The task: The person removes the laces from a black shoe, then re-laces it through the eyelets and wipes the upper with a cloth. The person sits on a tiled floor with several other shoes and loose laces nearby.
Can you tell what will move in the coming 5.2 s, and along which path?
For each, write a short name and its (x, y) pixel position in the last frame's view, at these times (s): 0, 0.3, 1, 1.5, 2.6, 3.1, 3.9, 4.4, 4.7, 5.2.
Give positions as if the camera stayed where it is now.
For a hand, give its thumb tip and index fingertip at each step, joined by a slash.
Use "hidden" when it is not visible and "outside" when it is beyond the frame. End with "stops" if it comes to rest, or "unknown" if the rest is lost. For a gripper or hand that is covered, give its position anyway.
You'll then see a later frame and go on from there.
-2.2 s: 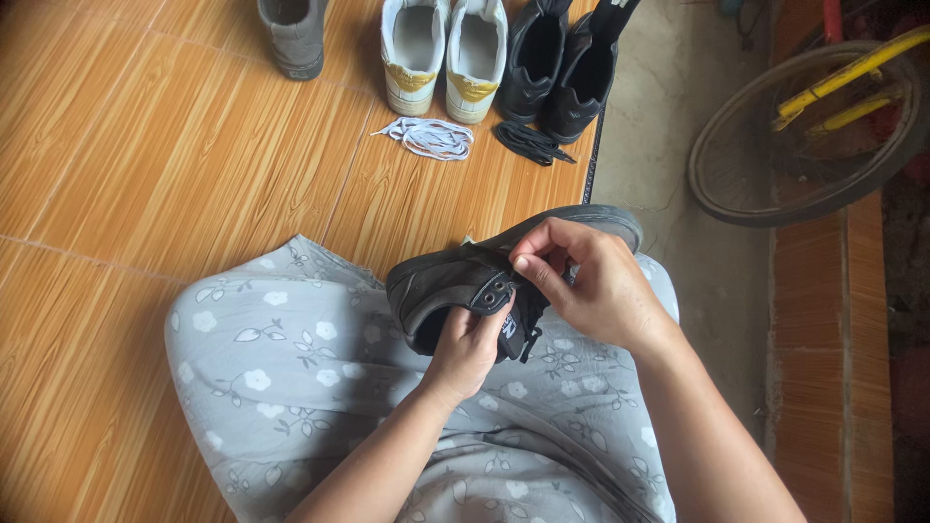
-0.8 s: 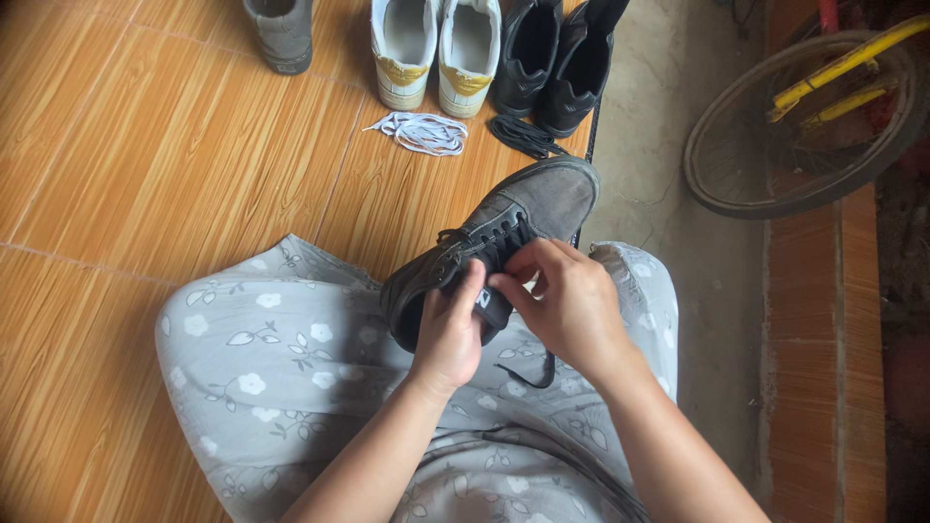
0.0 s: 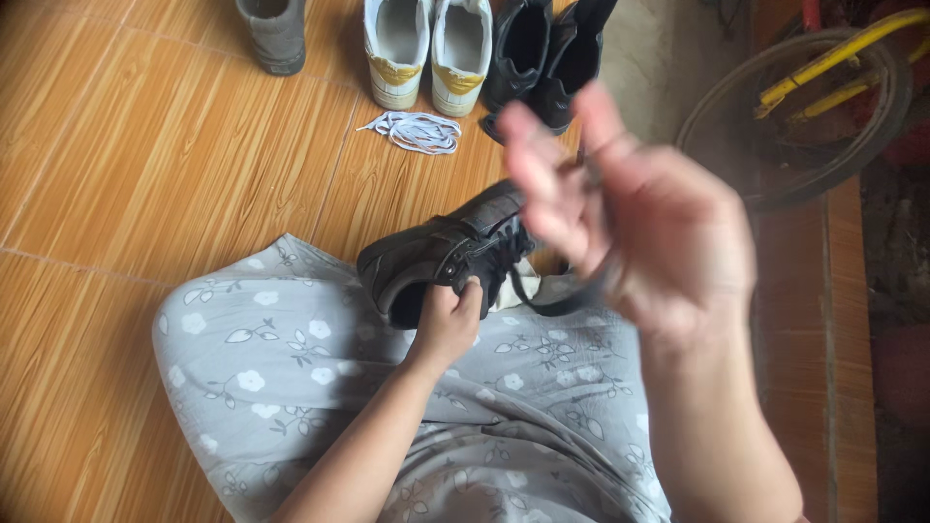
dark gray-black sneaker: (468, 250) (479, 261) (476, 240) (476, 238) (480, 241) (477, 262) (493, 235) (497, 230) (500, 237) (481, 266)
black shoelace: (541, 302) (526, 228) (490, 240) (494, 237) (494, 232) (522, 247) (483, 236) (491, 236) (480, 233) (452, 246)
left hand: (476, 279)/(480, 263) (479, 288)/(483, 269) (432, 248)/(454, 234) (437, 249)/(455, 232) (483, 282)/(489, 264) (485, 291)/(490, 269) (494, 295)/(461, 250) (500, 289)/(465, 247) (513, 294)/(485, 253) (512, 304)/(492, 263)
right hand: (604, 150)/(574, 88) (541, 114)/outside (513, 323)/(504, 322) (561, 244)/(581, 227) (494, 261)/(508, 258) (619, 146)/(593, 97) (526, 279)/(536, 258) (516, 293)/(526, 281) (501, 288)/(519, 270) (467, 219)/(473, 206)

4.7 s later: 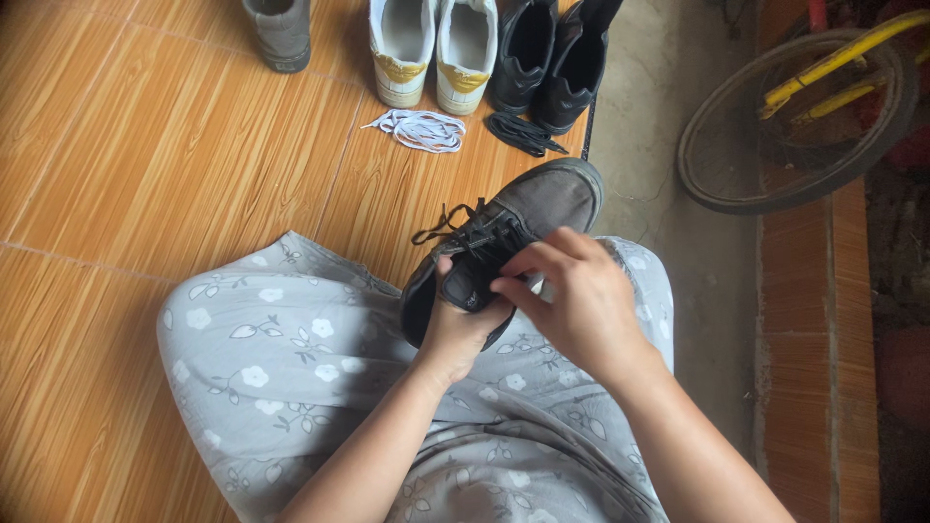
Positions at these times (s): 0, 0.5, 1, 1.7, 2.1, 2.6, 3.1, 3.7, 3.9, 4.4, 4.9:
dark gray-black sneaker: (501, 240) (482, 269) (483, 241) (480, 229) (450, 225) (496, 254) (490, 267) (496, 277) (506, 258) (490, 244) (486, 243)
black shoelace: (482, 235) (456, 247) (465, 241) (478, 223) (456, 229) (474, 225) (503, 259) (501, 255) (503, 241) (503, 244) (500, 252)
left hand: (513, 296)/(486, 255) (513, 306)/(492, 266) (486, 291)/(487, 255) (496, 273)/(498, 244) (456, 263)/(443, 235) (509, 283)/(515, 269) (497, 278)/(496, 265) (494, 279)/(498, 272) (482, 265)/(488, 258) (453, 254)/(458, 239) (485, 293)/(483, 265)
right hand: (503, 290)/(520, 272) (471, 221)/(477, 208) (482, 320)/(495, 305) (499, 271)/(513, 252) (527, 324)/(528, 313) (517, 246)/(498, 232) (509, 259)/(513, 246) (515, 263)/(518, 245) (503, 296)/(530, 277) (520, 311)/(528, 288) (502, 272)/(518, 259)

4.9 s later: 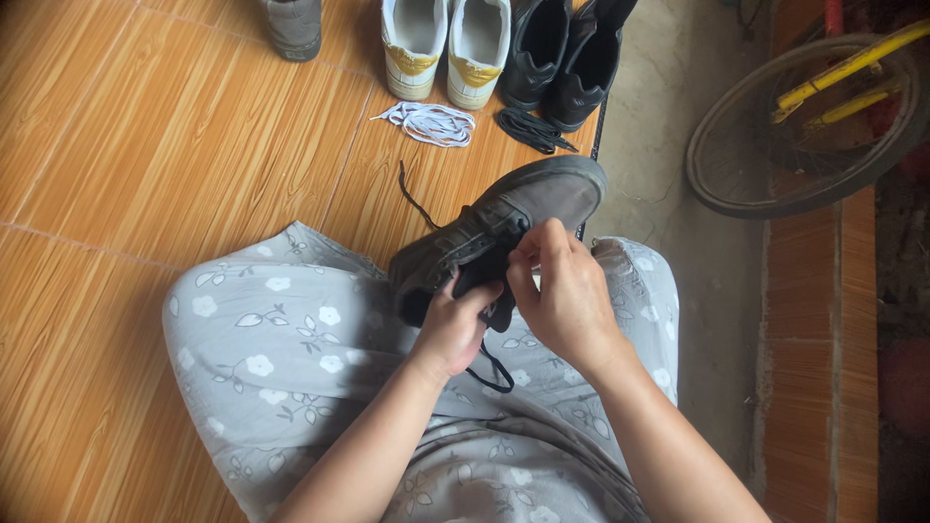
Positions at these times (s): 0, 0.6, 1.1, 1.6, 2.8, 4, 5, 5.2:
dark gray-black sneaker: (497, 235) (484, 224) (486, 233) (488, 237) (480, 234) (492, 240) (476, 227) (487, 233)
black shoelace: (511, 244) (496, 243) (508, 227) (498, 239) (479, 240) (476, 238) (494, 256) (483, 231)
left hand: (494, 285)/(493, 258) (478, 272)/(465, 236) (494, 286)/(486, 241) (493, 293)/(495, 259) (487, 284)/(483, 258) (509, 299)/(505, 260) (425, 248)/(447, 225) (457, 263)/(475, 236)
right hand: (513, 263)/(529, 251) (518, 251)/(537, 198) (510, 235)/(514, 232) (501, 254)/(508, 232) (509, 273)/(519, 262) (491, 256)/(508, 245) (565, 348)/(558, 315) (522, 275)/(533, 251)

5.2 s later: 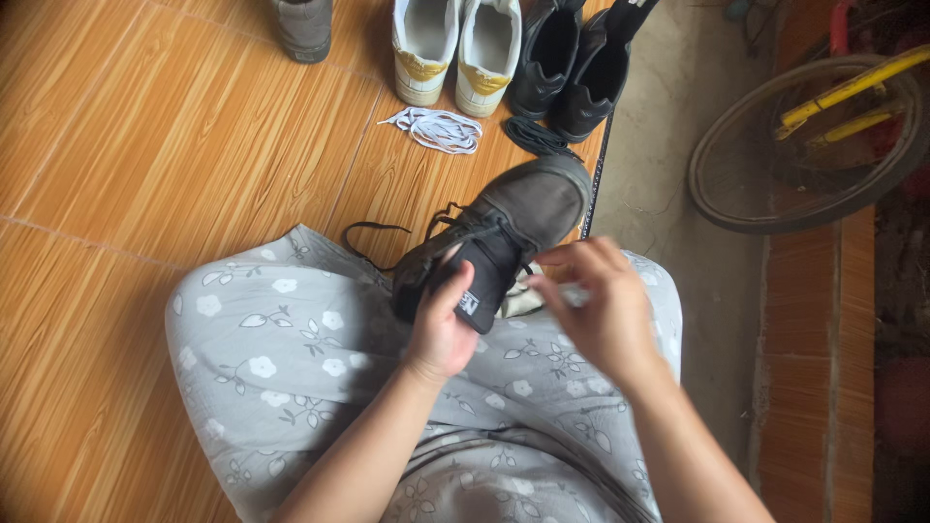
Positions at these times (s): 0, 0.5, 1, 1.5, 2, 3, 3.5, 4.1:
dark gray-black sneaker: (494, 238) (468, 224) (495, 256) (484, 266) (493, 234) (486, 240) (483, 225) (480, 262)
black shoelace: (491, 235) (506, 262) (487, 224) (492, 249) (497, 234) (503, 240) (500, 279) (481, 227)
left hand: (464, 267)/(482, 241) (423, 249)/(453, 223) (493, 283)/(500, 256) (485, 278)/(481, 253) (462, 248)/(471, 233) (455, 260)/(478, 244) (450, 259)/(455, 243) (464, 259)/(472, 250)
right hand: (529, 281)/(541, 257) (566, 323)/(573, 317) (519, 237)/(505, 217) (511, 265)/(507, 255) (496, 280)/(507, 272) (516, 252)/(530, 238) (487, 312)/(440, 246) (460, 240)/(402, 127)

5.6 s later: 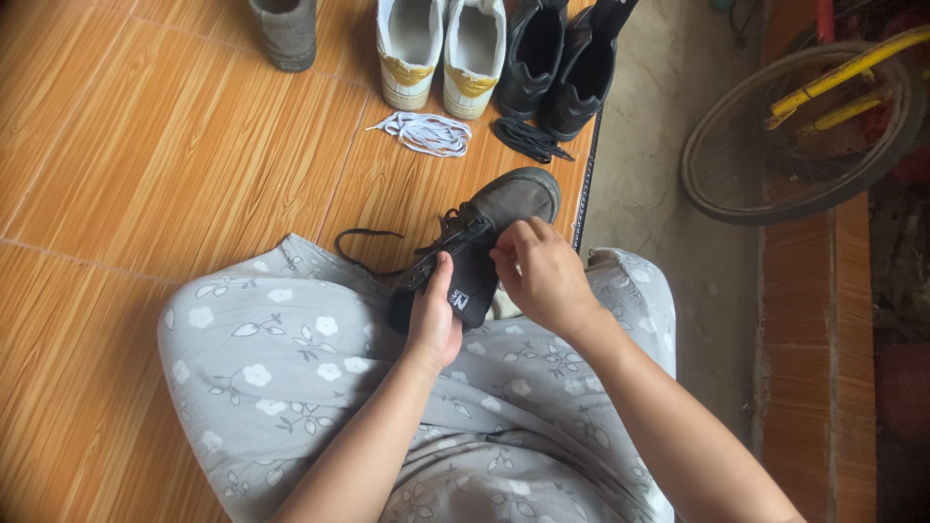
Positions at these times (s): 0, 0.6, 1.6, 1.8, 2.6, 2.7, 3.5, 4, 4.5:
dark gray-black sneaker: (477, 244) (471, 225) (475, 237) (474, 228) (486, 246) (485, 245) (371, 174) (458, 222) (433, 210)
black shoelace: (472, 230) (486, 222) (457, 232) (450, 232) (418, 257) (416, 258) (560, 227) (475, 234) (518, 254)
left hand: (442, 255)/(464, 249) (429, 239)/(462, 229) (449, 269)/(477, 261) (454, 269)/(483, 271) (430, 266)/(480, 251) (423, 261)/(477, 248) (274, 210)/(352, 160) (375, 245)/(441, 213) (347, 236)/(409, 197)
right hand: (495, 252)/(504, 245) (488, 241)/(509, 235) (497, 261)/(503, 244) (466, 243)/(476, 234) (507, 252)/(508, 243) (511, 257)/(515, 245) (815, 270)/(848, 280) (497, 245)/(509, 237) (593, 283)/(606, 277)

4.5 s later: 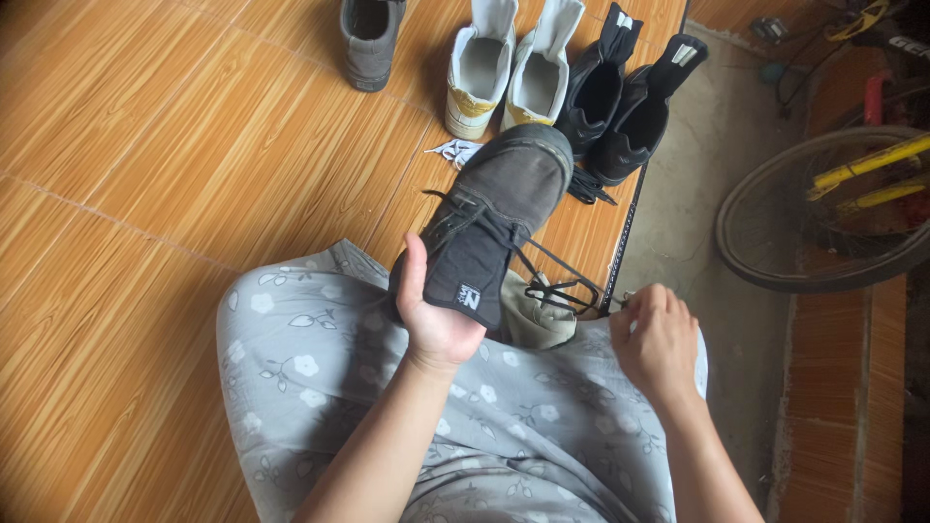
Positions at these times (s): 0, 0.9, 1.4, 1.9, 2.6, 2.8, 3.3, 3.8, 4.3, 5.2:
dark gray-black sneaker: (487, 222) (502, 245) (518, 256) (498, 259) (490, 253) (480, 227) (476, 229) (473, 244) (462, 234) (461, 225)
black shoelace: (552, 276) (528, 264) (560, 285) (551, 301) (547, 290) (523, 264) (521, 267) (509, 263) (566, 295) (516, 264)
left hand: (405, 238)/(465, 209) (447, 246)/(504, 239) (504, 268)/(523, 267) (510, 267)/(522, 254) (488, 250)/(507, 240) (464, 238)/(491, 230) (467, 254)/(482, 250) (462, 257)/(471, 254) (458, 255)/(464, 241) (452, 248)/(456, 227)
right hand: (623, 311)/(637, 307) (548, 261)/(560, 257) (573, 281)/(585, 268) (520, 235)/(513, 225) (539, 244)/(495, 225) (520, 246)/(523, 222) (535, 241)/(531, 233) (517, 249)/(510, 244) (468, 241)/(471, 231) (519, 232)/(523, 233)

